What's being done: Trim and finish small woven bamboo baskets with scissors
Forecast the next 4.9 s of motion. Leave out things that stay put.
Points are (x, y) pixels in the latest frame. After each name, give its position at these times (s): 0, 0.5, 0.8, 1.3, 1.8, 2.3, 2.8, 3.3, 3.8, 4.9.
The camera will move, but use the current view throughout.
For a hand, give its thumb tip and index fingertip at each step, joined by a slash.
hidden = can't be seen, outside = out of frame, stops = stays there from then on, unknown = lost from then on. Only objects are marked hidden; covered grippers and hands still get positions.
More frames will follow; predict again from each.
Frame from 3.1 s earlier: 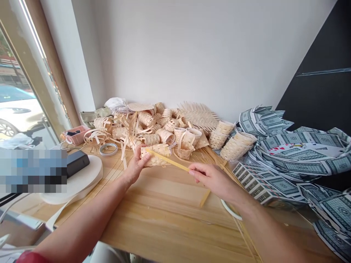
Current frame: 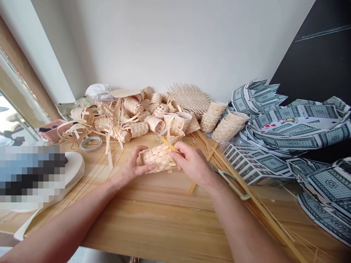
small woven bamboo basket: (157, 159) (158, 160) (157, 156) (151, 153) (156, 156) (155, 156) (155, 156) (136, 141) (142, 146) (141, 153)
long yellow bamboo strip: (175, 150) (168, 156) (170, 151) (218, 188) (226, 188) (233, 186) (227, 184) (197, 167) (180, 160) (172, 166)
left hand: (154, 166)/(148, 149) (166, 173)/(158, 153) (161, 165)/(156, 148) (157, 164)/(148, 144) (157, 164)/(157, 148) (157, 164)/(158, 151) (156, 164)/(156, 150) (137, 138)/(133, 130) (144, 148)/(136, 131) (132, 150)/(142, 142)
right hand: (171, 152)/(178, 159) (166, 157)/(173, 163) (171, 150)/(170, 159) (167, 157)/(161, 158) (166, 156)/(165, 158) (168, 156)/(163, 158) (166, 156)/(162, 160) (148, 187)/(150, 189) (160, 175)/(149, 175) (167, 170)/(161, 174)

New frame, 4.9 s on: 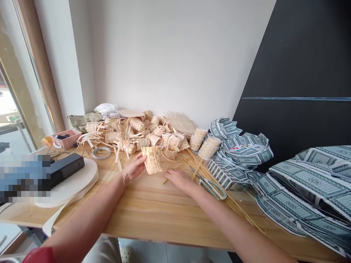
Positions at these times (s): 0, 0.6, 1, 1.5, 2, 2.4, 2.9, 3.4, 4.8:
small woven bamboo basket: (152, 160) (162, 163) (161, 162) (159, 164) (159, 166) (161, 170) (162, 172) (185, 185) (189, 226)
long yellow bamboo strip: (177, 169) (188, 166) stops
white-handled scissors: (208, 185) (208, 185) (208, 185) (208, 185) (208, 185) (211, 183) (250, 190) (237, 209) (255, 249)
left hand: (147, 156)/(151, 152) (162, 167)/(159, 149) (162, 164)/(160, 149) (161, 166)/(157, 151) (161, 170)/(159, 152) (160, 172)/(161, 157) (161, 176)/(164, 157) (183, 208)/(184, 163) outside/(187, 192)
right hand: (169, 176)/(164, 180) (163, 164)/(164, 153) (158, 171)/(168, 154) (163, 176)/(167, 159) (217, 188)/(215, 191) (205, 182)/(207, 179) (240, 194)/(234, 182) (227, 208)/(221, 199) (247, 244)/(234, 230)

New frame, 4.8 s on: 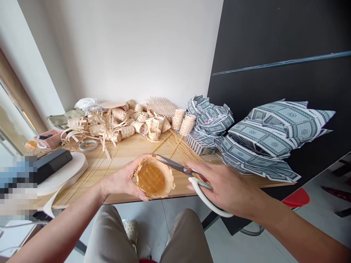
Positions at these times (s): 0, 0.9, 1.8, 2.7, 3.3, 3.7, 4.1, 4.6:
small woven bamboo basket: (154, 178) (158, 180) (156, 183) (157, 193) (151, 194) (161, 183) (164, 173) (149, 173)
white-handled scissors: (195, 179) (199, 178) (196, 181) (191, 184) (186, 185) (195, 162) (182, 151) (185, 165)
left hand: (147, 204)/(155, 157) (149, 207)/(159, 159) (144, 205)/(162, 164) (139, 216)/(164, 173) (131, 205)/(165, 177) (147, 203)/(168, 166) (157, 192)/(164, 154) (141, 189)/(151, 156)
right hand: (193, 179)/(186, 173) (192, 180)/(191, 179) (190, 181)/(188, 179) (182, 185)/(183, 177) (181, 187)/(183, 181) (177, 171)/(180, 159) (175, 161)/(172, 150) (182, 169)/(181, 157)

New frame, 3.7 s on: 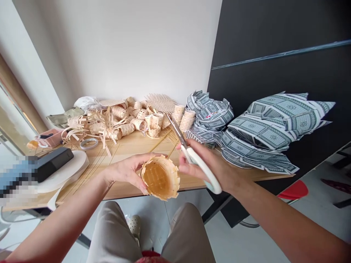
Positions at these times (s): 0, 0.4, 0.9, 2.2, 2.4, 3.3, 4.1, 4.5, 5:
small woven bamboo basket: (160, 178) (164, 168) (149, 168) (148, 172) (148, 171) (150, 184) (149, 188) (153, 191) (153, 191)
white-handled scissors: (189, 151) (176, 145) (188, 158) (189, 167) (189, 167) (185, 171) (187, 174) stops
left hand: (147, 196)/(167, 160) (157, 185)/(163, 149) (141, 184)/(150, 151) (137, 191)/(150, 155) (136, 191)/(150, 156) (137, 205)/(156, 162) (130, 207)/(157, 165) (134, 207)/(159, 167) (134, 207)/(161, 172)
right hand: (176, 165)/(179, 154) (174, 156)/(171, 145) (181, 164)/(180, 152) (187, 168)/(187, 165) (187, 169)/(186, 166) (178, 180)/(178, 171) (180, 181)/(178, 169) (178, 182)/(179, 171) (179, 183)/(184, 177)

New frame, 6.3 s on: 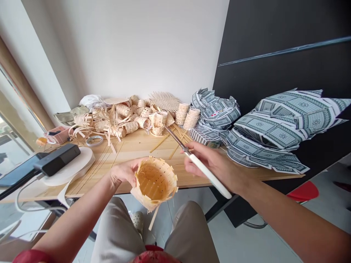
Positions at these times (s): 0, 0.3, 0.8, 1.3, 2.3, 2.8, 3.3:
small woven bamboo basket: (155, 183) (161, 178) (159, 168) (157, 174) (157, 179) (157, 186) (155, 187)
white-handled scissors: (193, 157) (177, 154) (183, 147) (189, 163) (194, 168) (187, 173) (188, 175)
left hand: (135, 190)/(167, 165) (145, 186)/(166, 160) (151, 191)/(160, 158) (141, 195)/(159, 167) (136, 197)/(154, 160) (139, 194)/(155, 165) (136, 193)/(155, 165)
right hand: (180, 166)/(182, 159) (171, 164)/(170, 156) (175, 155)/(175, 148) (187, 167)/(185, 160) (188, 175)/(186, 167) (182, 179)/(181, 171) (182, 182)/(183, 177)

